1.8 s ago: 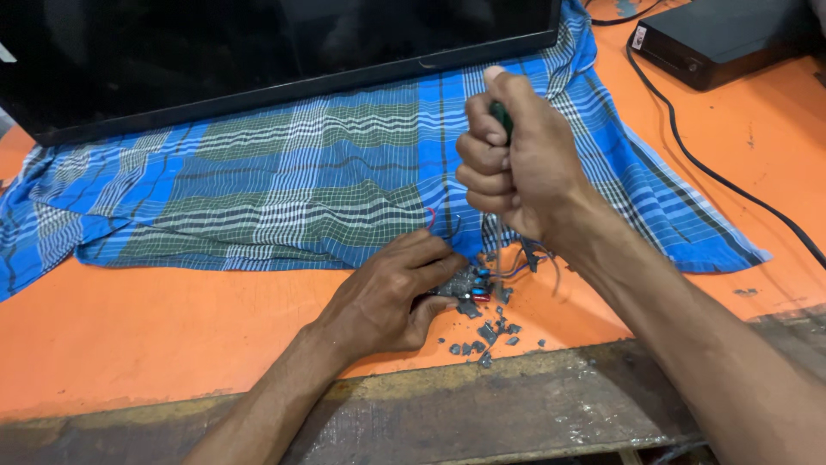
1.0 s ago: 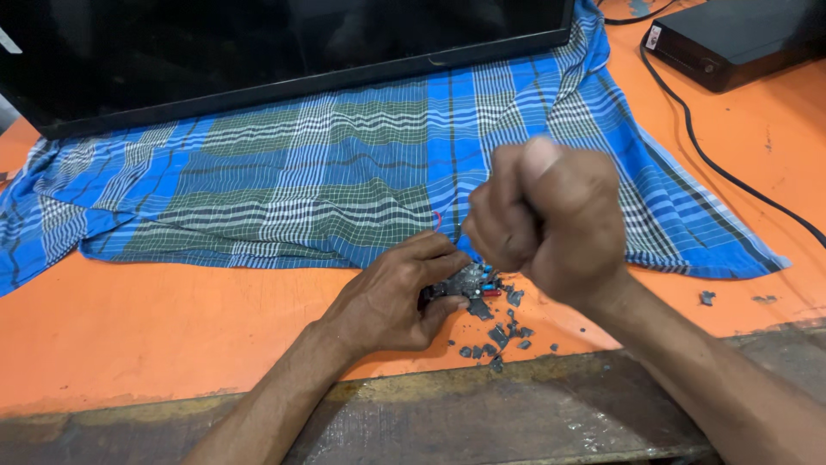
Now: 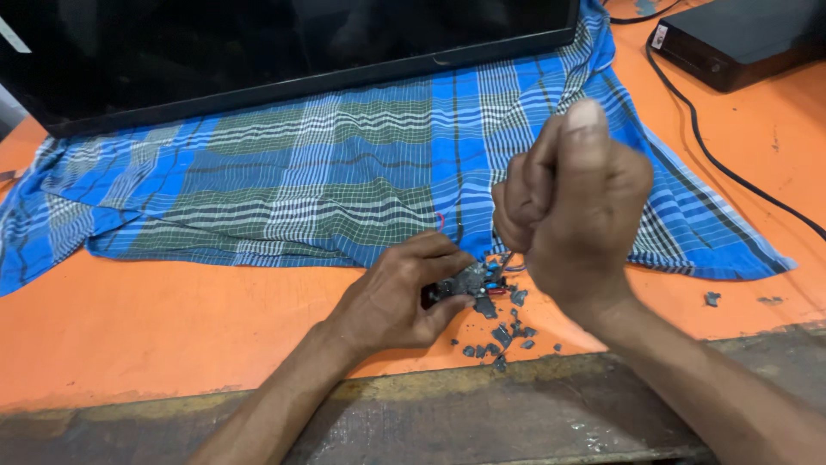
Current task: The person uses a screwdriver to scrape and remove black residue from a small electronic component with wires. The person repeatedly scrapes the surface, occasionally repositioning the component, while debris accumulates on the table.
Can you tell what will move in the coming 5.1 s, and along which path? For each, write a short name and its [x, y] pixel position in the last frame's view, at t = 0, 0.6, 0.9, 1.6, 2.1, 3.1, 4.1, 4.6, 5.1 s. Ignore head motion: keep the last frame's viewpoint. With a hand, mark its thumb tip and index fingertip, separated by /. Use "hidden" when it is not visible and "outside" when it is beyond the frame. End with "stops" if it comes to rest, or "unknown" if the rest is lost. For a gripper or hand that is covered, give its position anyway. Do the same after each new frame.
green-handled screwdriver: [506, 261] [521, 253] [518, 253] [509, 249] [532, 251] [554, 231] [542, 215] [517, 238] [499, 252]
right hand: [597, 103]/[560, 193] [615, 74]/[575, 179] [618, 97]/[573, 192] [525, 85]/[531, 170] [651, 35]/[627, 151] [562, 175]/[556, 253] [675, 5]/[631, 113] [607, 50]/[574, 151] [578, 85]/[558, 184]

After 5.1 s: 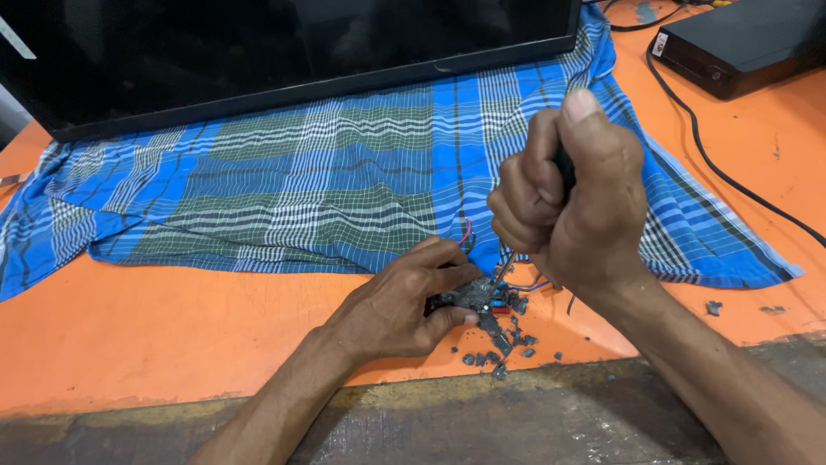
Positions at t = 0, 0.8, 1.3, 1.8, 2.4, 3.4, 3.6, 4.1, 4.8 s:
green-handled screwdriver: [507, 264] [497, 291] [528, 263] [564, 210] [526, 262] [601, 206] [574, 238] [529, 254] [524, 262]
left hand: [476, 329]/[478, 285] [477, 333]/[492, 282] [453, 313]/[475, 273] [451, 314]/[472, 272] [454, 308]/[476, 272] [451, 316]/[473, 274] [455, 319]/[472, 273] [455, 322]/[473, 269] [450, 317]/[471, 276]
right hand: [588, 99]/[567, 196] [488, 140]/[512, 230] [652, 67]/[608, 185] [594, 149]/[566, 237] [661, 101]/[612, 210] [638, 147]/[599, 239] [599, 176]/[573, 262] [531, 199]/[533, 270] [601, 89]/[583, 197]

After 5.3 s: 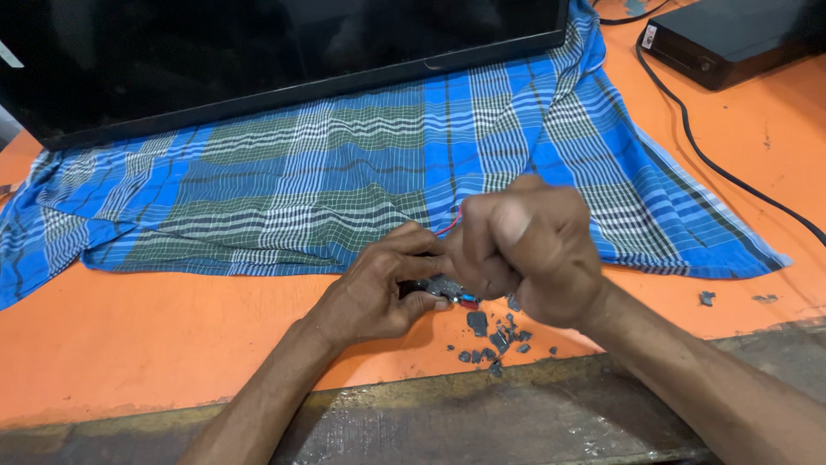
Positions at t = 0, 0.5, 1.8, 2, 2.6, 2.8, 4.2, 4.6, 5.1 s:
green-handled screwdriver: [497, 252] [507, 183] [469, 250] [469, 250] [507, 241] [498, 251] [500, 227] [483, 273] [509, 224]
left hand: [449, 316]/[460, 276] [429, 306]/[459, 271] [444, 315]/[461, 273] [432, 300]/[462, 277] [437, 311]/[465, 276] [433, 311]/[463, 276] [449, 318]/[462, 282] [444, 317]/[460, 287] [440, 319]/[457, 289]
right hand: [510, 219]/[504, 280] [516, 114]/[518, 204] [438, 83]/[454, 162] [434, 82]/[450, 158] [557, 40]/[550, 142] [539, 69]/[535, 167] [556, 51]/[549, 132] [526, 105]/[534, 198] [517, 167]/[518, 249]

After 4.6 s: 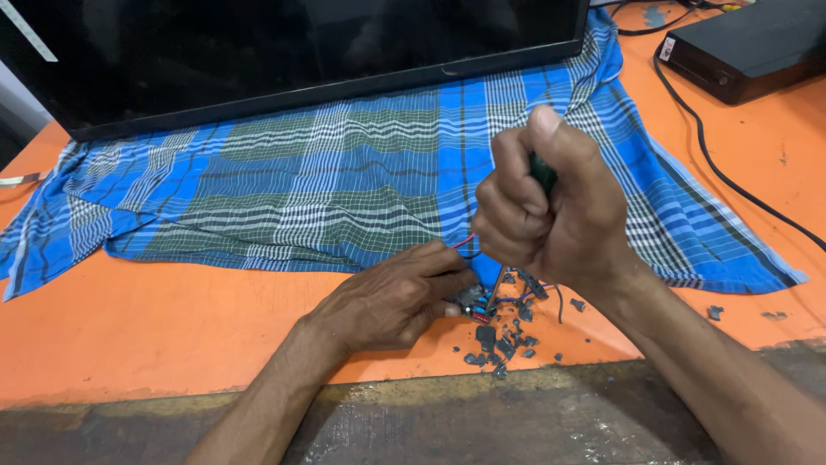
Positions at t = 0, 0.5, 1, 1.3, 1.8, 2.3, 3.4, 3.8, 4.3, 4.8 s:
green-handled screwdriver: [499, 276] [527, 228] [460, 236] [482, 276] [506, 253] [507, 258] [528, 232] [505, 260] [487, 263] [482, 264]
small black electronic component with wires: [470, 300] [466, 303] [467, 309] [473, 306] [469, 295] [468, 294] [455, 289] stops
left hand: [455, 318]/[471, 289] [451, 320]/[469, 291] [420, 312]/[447, 298] [444, 307]/[471, 287] [465, 318]/[472, 279] [464, 323]/[472, 275] [463, 317]/[463, 272] [462, 320]/[470, 269] [466, 324]/[470, 274] [467, 323]/[470, 276]
right hand: [549, 112]/[553, 204] [538, 173]/[535, 253] [443, 173]/[474, 256] [431, 119]/[459, 202] [540, 74]/[517, 159] [589, 101]/[549, 187] [682, 74]/[626, 177] [632, 109]/[591, 201] [594, 119]/[562, 218] [579, 119]/[553, 215]

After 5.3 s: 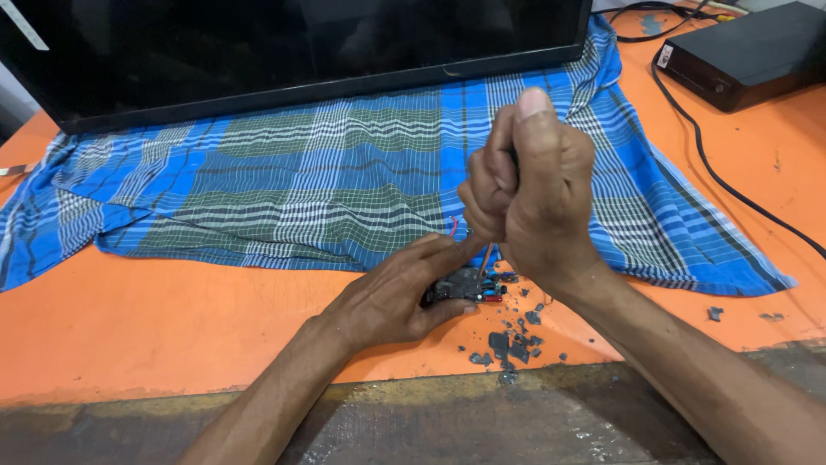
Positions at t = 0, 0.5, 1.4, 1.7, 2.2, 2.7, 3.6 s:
green-handled screwdriver: [489, 253] [496, 215] [490, 227] [513, 208] [507, 224] [502, 221] [495, 226]
left hand: [471, 318]/[486, 234] [478, 313]/[489, 225] [475, 316]/[485, 226] [477, 320]/[485, 217] [483, 316]/[492, 235] [460, 305]/[460, 245] [464, 310]/[452, 271]
right hand: [540, 97]/[516, 183] [547, 53]/[528, 122] [519, 91]/[497, 130] [581, 49]/[540, 101] [570, 58]/[536, 117] [556, 75]/[526, 125] [535, 85]/[506, 135]

